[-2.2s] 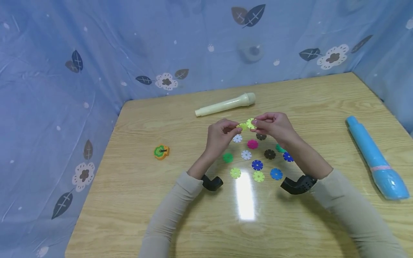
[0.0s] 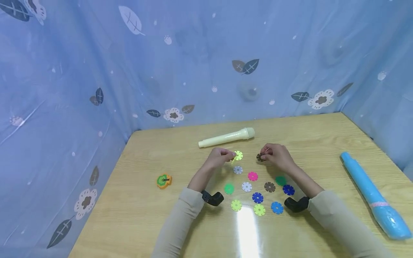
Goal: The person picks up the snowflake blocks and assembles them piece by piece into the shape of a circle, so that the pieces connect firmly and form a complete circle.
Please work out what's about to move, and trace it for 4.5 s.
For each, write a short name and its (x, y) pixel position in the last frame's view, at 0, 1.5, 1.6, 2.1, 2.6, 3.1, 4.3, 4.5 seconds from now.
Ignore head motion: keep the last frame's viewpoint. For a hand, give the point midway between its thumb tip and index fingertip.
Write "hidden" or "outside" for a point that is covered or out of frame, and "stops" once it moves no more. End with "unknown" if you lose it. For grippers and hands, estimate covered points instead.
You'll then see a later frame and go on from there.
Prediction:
lime snowflake block: (238, 156) (234, 163) (234, 164) (229, 163) (231, 165) (233, 165) stops
brown snowflake block: (260, 157) hidden hidden (238, 154) (240, 154) stops
teal snowflake block: (281, 181) (281, 181) (281, 181) (281, 181) (278, 175) (263, 157) (248, 154) (249, 154)
left hand: (237, 156) (245, 155) (245, 155) (238, 155) (241, 157) (242, 156) stops
right hand: (263, 157) (244, 153) (245, 153) (279, 176) (281, 176) (267, 156) (252, 152) (251, 152)

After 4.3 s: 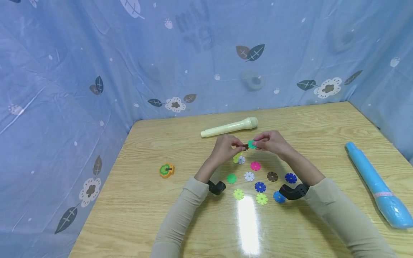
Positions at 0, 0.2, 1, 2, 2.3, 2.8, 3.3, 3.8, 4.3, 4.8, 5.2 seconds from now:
brown snowflake block: (245, 147) (246, 147) (242, 155) (237, 156) (238, 156) (239, 157) (239, 155) (239, 157) (238, 157) (231, 153) (231, 155)
teal snowflake block: (252, 145) (253, 145) (247, 151) (241, 149) (242, 151) (243, 151) (243, 150) (244, 151) (243, 154) (234, 148) (235, 151)
brown snowflake block: (272, 176) (272, 176) (272, 176) (272, 176) (268, 172) (268, 167) (250, 148) (249, 148) (244, 145) (240, 142) (241, 144)
left hand: (247, 148) (248, 149) (247, 149) (240, 151) (241, 151) (241, 152) (243, 151) (242, 151) (249, 149) (240, 143) (241, 145)
right hand: (256, 143) (255, 144) (250, 146) (272, 174) (270, 173) (271, 165) (254, 149) (250, 148) (250, 147) (294, 172) (289, 174)

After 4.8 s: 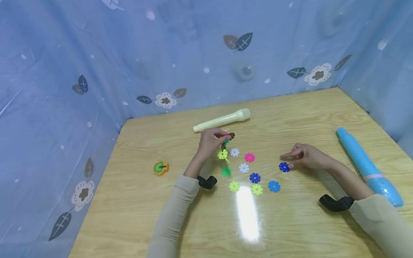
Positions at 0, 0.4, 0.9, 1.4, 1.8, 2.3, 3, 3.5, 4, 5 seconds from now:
yellow snowflake block: (227, 161) (228, 162) (230, 163) (229, 166) (228, 166) (228, 170) (229, 176) (231, 177) (232, 176) (227, 173)
lime snowflake block: (223, 154) (223, 155) (226, 158) (226, 159) (225, 159) (225, 164) (224, 170) (225, 170) (227, 170) (230, 171)
brown snowflake block: (223, 147) (224, 149) (227, 151) (228, 152) (227, 153) (227, 157) (224, 162) (224, 163) stops
teal snowflake block: (226, 143) (226, 145) (230, 148) (231, 148) (231, 149) (229, 152) (223, 154) stops
brown snowflake block: (232, 135) (233, 138) (235, 141) (237, 141) (237, 142) (236, 145) (229, 148) stops
dark blue snowflake block: (284, 167) (279, 163) (264, 146) (245, 139) (244, 141) (240, 143) (234, 145) (234, 145) (234, 144) (229, 144)
pink snowflake block: (250, 158) (250, 158) (250, 158) (250, 158) (250, 158) (250, 158) (250, 158) (250, 154) (243, 143) (235, 140)
left hand: (232, 137) (233, 139) (236, 142) (237, 143) (238, 143) (237, 145) (233, 144) (233, 145) (232, 144) (234, 138)
right hand: (286, 162) (282, 164) (268, 145) (248, 137) (247, 139) (244, 141) (244, 142) (250, 156) (245, 144) (236, 140)

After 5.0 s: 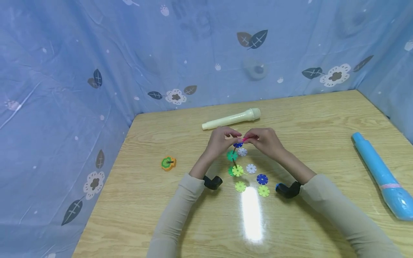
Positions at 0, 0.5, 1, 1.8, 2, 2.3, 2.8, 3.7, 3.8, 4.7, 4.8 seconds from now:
yellow snowflake block: (235, 173) (232, 172) (233, 172) (235, 178) (235, 179) (236, 181) (232, 185) (228, 186) (229, 185) (238, 179) (239, 177)
lime snowflake block: (237, 171) (225, 169) (225, 170) (229, 172) (228, 171) (230, 176) (224, 183) (220, 184) (221, 183) (230, 176) (231, 176)
brown snowflake block: (235, 163) (224, 162) (223, 163) (227, 165) (227, 164) (226, 169) (219, 177) (216, 177) (217, 177) (224, 173) (225, 173)
teal snowflake block: (232, 156) (222, 156) (221, 157) (224, 158) (225, 158) (224, 162) (216, 170) (212, 170) (213, 170) (219, 167) (219, 167)
brown snowflake block: (235, 149) hidden hidden hidden hidden (226, 155) (217, 163) (214, 164) (214, 163) (218, 160) (219, 160)
dark blue snowflake block: (238, 144) (229, 146) (227, 146) (231, 147) (232, 147) (228, 149) (219, 155) (215, 156) (215, 155) (217, 152) (218, 152)
pink snowflake block: (245, 140) (236, 142) (234, 141) (238, 142) (238, 142) (234, 145) (225, 150) (221, 151) (221, 150) (222, 146) (223, 146)
white snowflake block: (242, 152) (242, 152) (243, 151) (244, 139) (244, 141) (241, 142) (231, 147) (227, 148) (228, 147) (228, 142) (227, 141)
green snowflake block: (232, 171) (232, 171) (232, 171) (232, 171) (232, 171) (232, 171) (232, 171) (237, 160) (237, 152) (232, 142) (232, 140)
left hand: (244, 138) (237, 142) (234, 142) (238, 142) (239, 142) (237, 144) (229, 146) (225, 146) (225, 146) (226, 140) (227, 137)
right hand: (246, 140) (246, 144) (244, 151) (247, 138) (247, 138) (244, 139) (235, 144) (238, 161) (239, 153) (234, 143) (235, 142)

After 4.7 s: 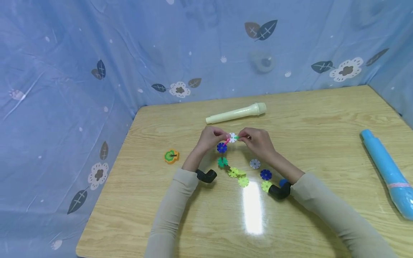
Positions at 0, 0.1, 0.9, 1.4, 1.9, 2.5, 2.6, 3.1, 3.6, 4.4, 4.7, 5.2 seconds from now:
yellow snowflake block: (242, 175) (243, 173) (244, 167) (248, 168) (254, 169) (252, 172) (253, 170) (256, 165) (255, 157) (262, 160) (268, 159) (271, 162)
lime snowflake block: (234, 172) (235, 172) (236, 168) (240, 170) (247, 171) (244, 173) (245, 172) (249, 168) (249, 163) (258, 166) (264, 166) (267, 169)
brown snowflake block: (228, 168) (229, 168) (229, 166) (234, 168) (239, 169) (237, 170) (238, 169) (241, 169) (241, 164) (250, 168) (256, 169) (260, 171)
teal snowflake block: (223, 163) (223, 163) (223, 161) (227, 164) (233, 165) (231, 166) (232, 164) (234, 166) (234, 164) (243, 169) (248, 169) (251, 171)
brown snowflake block: (222, 156) (223, 155) (222, 155) (225, 157) (230, 158) (229, 159) (230, 158) (230, 160) (229, 159) (237, 166) (241, 166) (244, 168)
dark blue snowflake block: (221, 148) (223, 147) (220, 148) (222, 150) (227, 151) (228, 151) (228, 151) (226, 152) (225, 153) (232, 160) (236, 160) (238, 162)
pink snowflake block: (227, 141) (228, 142) (223, 142) (224, 143) (229, 144) (229, 145) (229, 145) (229, 146) (225, 146) (232, 153) (236, 153) (237, 155)
white snowflake block: (232, 138) (232, 137) hidden hidden hidden hidden hidden (232, 141) (227, 140) (231, 145) (235, 146) (236, 148)
white snowflake block: (255, 164) (255, 164) (255, 164) (257, 155) (250, 134) (247, 134) (246, 133) (246, 133) (237, 130) (241, 136) (245, 135) (244, 136)
dark blue snowflake block: (266, 174) (266, 174) (266, 174) (266, 174) (266, 174) (266, 174) (266, 174) (266, 174) (266, 174) (270, 145) (254, 135) (250, 136)
left hand: (231, 135) (232, 132) (234, 134) (235, 135) (240, 135) (241, 134) (242, 136) (245, 131) (237, 130) (239, 136) (243, 136) (243, 137)
right hand: (239, 139) (240, 137) (254, 155) (258, 156) (253, 132) (250, 131) (251, 131) (248, 130) (267, 155) (273, 145) (260, 136) (254, 136)

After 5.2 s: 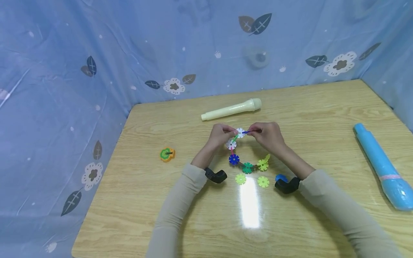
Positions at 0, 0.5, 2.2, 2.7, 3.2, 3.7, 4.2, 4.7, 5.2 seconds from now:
yellow snowflake block: (267, 158) (270, 154) (258, 137) (263, 144) (261, 152) (262, 151) (260, 140) stops
lime snowflake block: (263, 165) (268, 160) (258, 142) (262, 152) (258, 160) (261, 159) (260, 147) stops
brown snowflake block: (256, 168) (261, 164) hidden (257, 157) (251, 164) (255, 165) (256, 154) stops
teal snowflake block: (247, 168) (253, 166) hidden (250, 161) (244, 166) (249, 169) (251, 159) stops
pink snowflake block: (233, 152) (235, 154) (228, 150) (231, 152) (227, 154) (228, 161) (230, 156) stops
white snowflake block: (232, 145) (232, 147) (223, 144) (228, 146) (226, 148) (224, 154) stops
green snowflake block: (236, 138) hidden hidden hidden hidden (224, 147) stops
white snowflake block: (240, 133) hidden hidden hidden hidden (226, 140) (222, 138) stops
dark blue snowflake block: (245, 133) (245, 131) (229, 125) (235, 126) (235, 130) (230, 135) (227, 132) stops
lime snowflake block: (241, 179) (241, 179) hidden (243, 124) (239, 128) (236, 131) (231, 127) stops
lime snowflake block: (263, 181) (263, 181) (263, 181) (263, 181) (263, 181) (263, 181) (263, 181) (263, 176) (261, 171)
left hand: (238, 133) (246, 132) (231, 126) (236, 128) (236, 131) (236, 129) (230, 126) stops

